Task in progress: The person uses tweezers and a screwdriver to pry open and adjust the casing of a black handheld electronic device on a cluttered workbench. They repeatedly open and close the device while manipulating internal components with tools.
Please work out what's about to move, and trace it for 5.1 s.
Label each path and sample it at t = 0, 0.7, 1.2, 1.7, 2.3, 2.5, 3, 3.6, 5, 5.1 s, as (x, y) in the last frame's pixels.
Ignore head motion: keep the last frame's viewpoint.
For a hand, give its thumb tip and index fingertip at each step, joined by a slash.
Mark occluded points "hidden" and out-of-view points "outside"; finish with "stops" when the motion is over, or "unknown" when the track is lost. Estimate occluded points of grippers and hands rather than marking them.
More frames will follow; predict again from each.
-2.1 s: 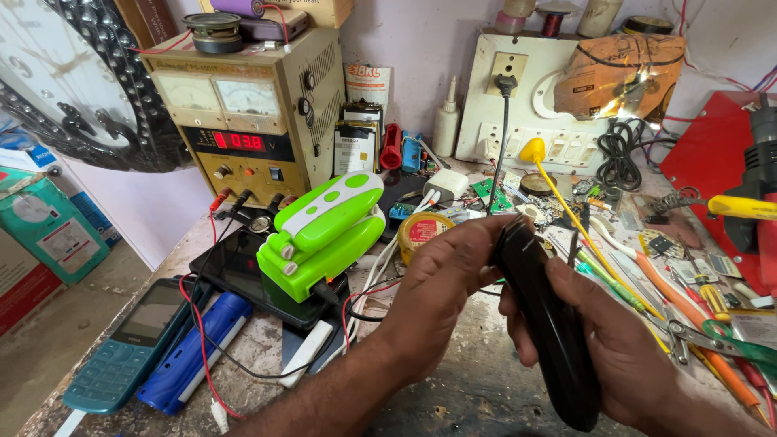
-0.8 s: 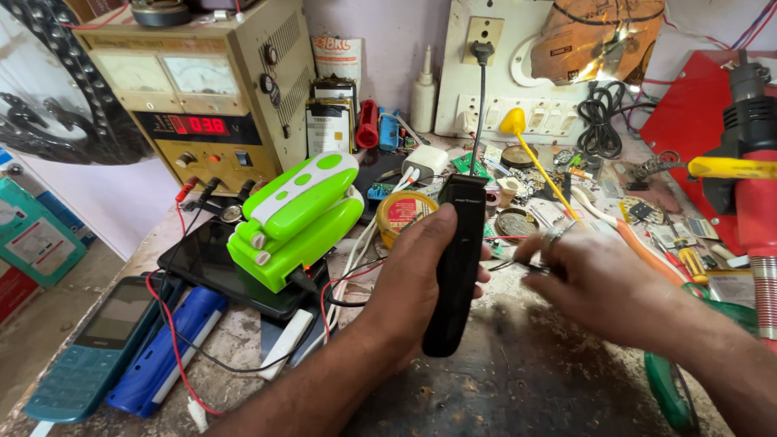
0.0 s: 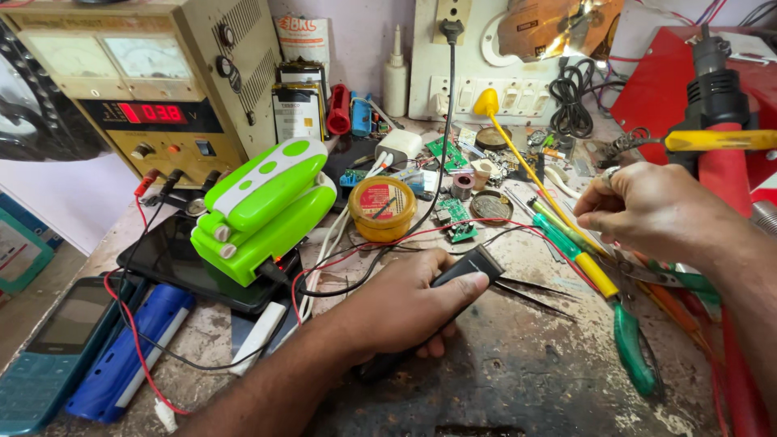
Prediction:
black hair trimmer: (432, 310) (435, 310) (441, 269) (438, 236) (440, 251) (440, 247) (445, 247) (451, 251) (442, 263) (441, 264)
screwdriver with translucent green handle: (555, 235) (555, 235) (555, 235) (555, 235) (530, 199) (533, 152) (600, 131) hidden (598, 157) (590, 155)
thin lime-green screwdriver: (550, 216) (553, 212) (558, 155) (568, 186) (559, 191) stops
left hand: (478, 281)/(463, 294) (493, 302)/(481, 309) (485, 273)/(480, 230) (474, 237)/(471, 209) (484, 266)/(465, 210) (483, 264)/(466, 205) (495, 260)/(489, 193) (497, 266)/(456, 191) (438, 197)/(492, 198) (441, 201)/(491, 194)
right hand: (580, 225)/(586, 219) (563, 225)/(556, 200) (553, 166)/(571, 85) (560, 202)/(558, 150) (545, 217)/(556, 195) (552, 165)/(559, 135) (652, 92)/(662, 63) (554, 212)/(526, 200) (673, 169)/(633, 145) (645, 172)/(630, 157)

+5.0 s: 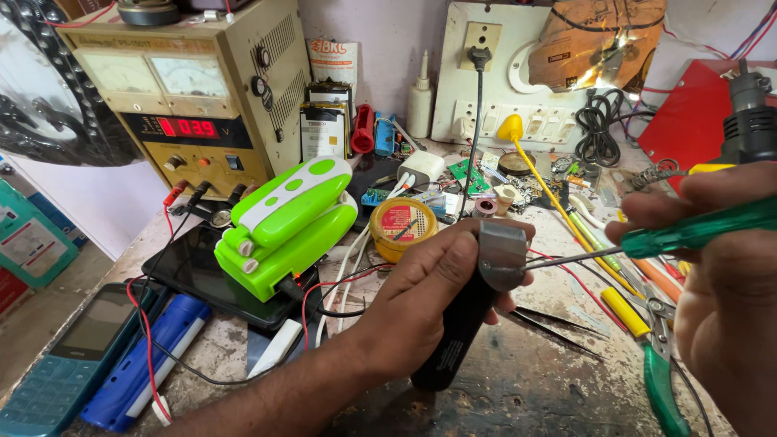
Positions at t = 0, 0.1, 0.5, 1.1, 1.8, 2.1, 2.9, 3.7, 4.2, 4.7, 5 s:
black hair trimmer: (467, 306) (467, 307) (480, 288) (479, 291) (486, 301) (479, 312) (477, 311) (492, 313) stops
screwdriver with translucent green handle: (680, 234) (675, 237) (692, 268) (696, 232) (745, 251) hidden (760, 255) (729, 281) (692, 280) (722, 291) hidden
left hand: (467, 236)/(523, 239) (471, 242)/(522, 234) (535, 306)/(509, 237) (540, 309)/(497, 260) (537, 315)/(499, 264) (537, 311)/(494, 267) (536, 309)/(485, 272) (554, 341)/(506, 290) (550, 342)/(505, 286) (558, 347)/(505, 287) (550, 333)/(498, 280)
right hand: (736, 226)/(683, 193) (703, 228)/(680, 206) (647, 270)/(686, 247) (668, 246)/(756, 180) (683, 235)/(703, 211) (703, 254)/outside (734, 255)/(757, 184) (753, 235)/(712, 222) (758, 260)/(727, 246) (773, 267)/(742, 223) (751, 263)/(733, 180)

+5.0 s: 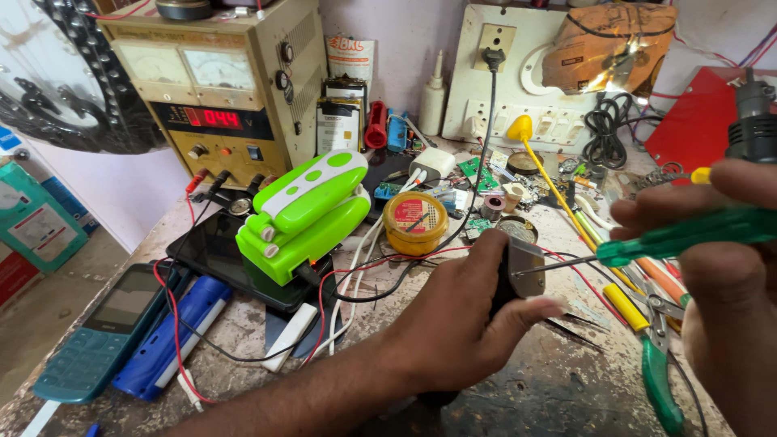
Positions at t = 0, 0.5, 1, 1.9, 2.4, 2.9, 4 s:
black hair trimmer: (503, 295) (506, 301) (509, 307) (432, 308) (427, 310) (426, 307) (434, 310)
screwdriver with translucent green handle: (670, 237) (677, 232) (658, 236) (562, 292) (542, 288) (542, 286) (551, 289)
left hand: (554, 309)/(508, 265) (558, 317)/(512, 271) (559, 322)/(514, 282) (482, 316)/(444, 280) (479, 317)/(445, 279) (480, 318)/(447, 280) (492, 320)/(452, 279)
right hand: (722, 246)/(713, 179) (705, 244)/(725, 164) (680, 241)/(692, 187) (529, 300)/(520, 282) (543, 304)/(521, 280) (537, 298)/(514, 273) (549, 302)/(536, 275)

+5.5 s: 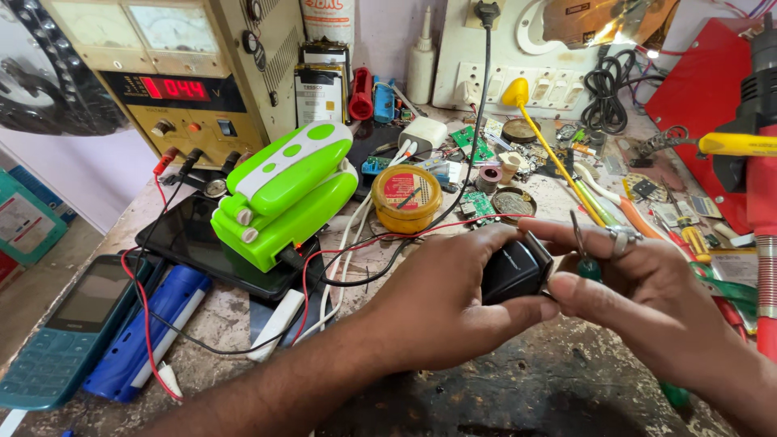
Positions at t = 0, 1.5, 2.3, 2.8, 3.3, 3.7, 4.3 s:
black hair trimmer: (498, 279) (496, 276) (483, 274) (480, 289) (489, 283) (486, 280) (484, 297)
black metal tweezers: (536, 291) (536, 291) (536, 291) (559, 284) (615, 214) (618, 237) (655, 213)
screwdriver with translucent green handle: (589, 269) (614, 220) (597, 267) (604, 265) (612, 263) stops
left hand: (550, 319)/(519, 246) (535, 304)/(524, 241) (545, 301)/(521, 235) (535, 314)/(509, 272) (509, 308)/(514, 247) (557, 285)/(509, 205) (506, 238)/(492, 227)
right hand: (557, 286)/(536, 239) (586, 242)/(583, 213) (564, 268)/(564, 238) (548, 297)/(550, 273) (589, 232)/(596, 192) (572, 255)/(578, 262) (579, 235)/(584, 233)

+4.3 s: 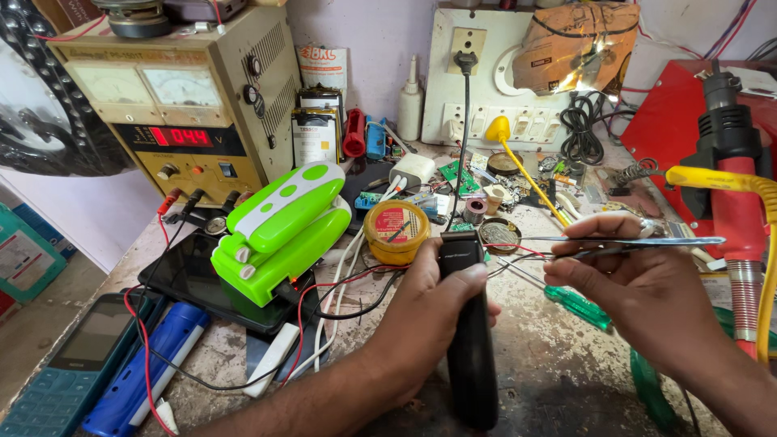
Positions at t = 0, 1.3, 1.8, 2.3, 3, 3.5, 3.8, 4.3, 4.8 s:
black hair trimmer: (469, 328) (495, 343) (499, 344) (512, 343) (517, 342) (514, 347) (513, 343) (504, 355) (513, 359)
black metal tweezers: (622, 244) (666, 353) (657, 351) (674, 361) (695, 338) (689, 333) (683, 327) (657, 321) (661, 328)
left hand: (485, 270)/(475, 259) (525, 334)/(553, 279) (534, 336)/(555, 283) (570, 360)/(563, 283) (572, 358)/(554, 302) (573, 352)/(550, 299) (574, 348)/(550, 293) (505, 285)/(555, 276) (499, 291)/(553, 277)
right hand: (558, 265)/(563, 262) (589, 341)/(622, 321) (578, 344)/(603, 321) (601, 361)/(640, 332) (616, 331)/(640, 322) (609, 323)/(626, 314) (612, 319)/(628, 307) (599, 313)/(615, 302) (596, 315)/(615, 303)

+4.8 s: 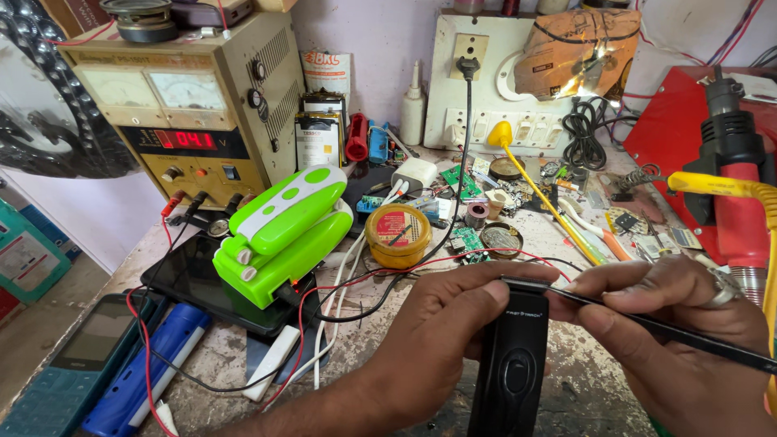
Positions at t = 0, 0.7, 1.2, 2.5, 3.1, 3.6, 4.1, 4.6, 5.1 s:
black metal tweezers: (662, 328) (668, 329) (666, 318) (672, 298) (680, 320) (680, 322) (686, 329) (671, 328) (669, 333)
left hand: (497, 292)/(553, 278) (500, 286)/(557, 278) (507, 284)/(557, 277) (539, 325)/(526, 281) (526, 294)/(565, 272) (538, 308)/(564, 273) (546, 331)/(554, 263) (543, 328)/(544, 266) (551, 330)/(553, 275)
right hand: (598, 318)/(617, 306) (608, 321)/(623, 309) (611, 317)/(627, 299) (638, 305)/(626, 286) (635, 330)/(634, 303) (630, 330)/(630, 305) (616, 325)/(627, 305) (610, 326)/(614, 309) (594, 326)/(605, 308)

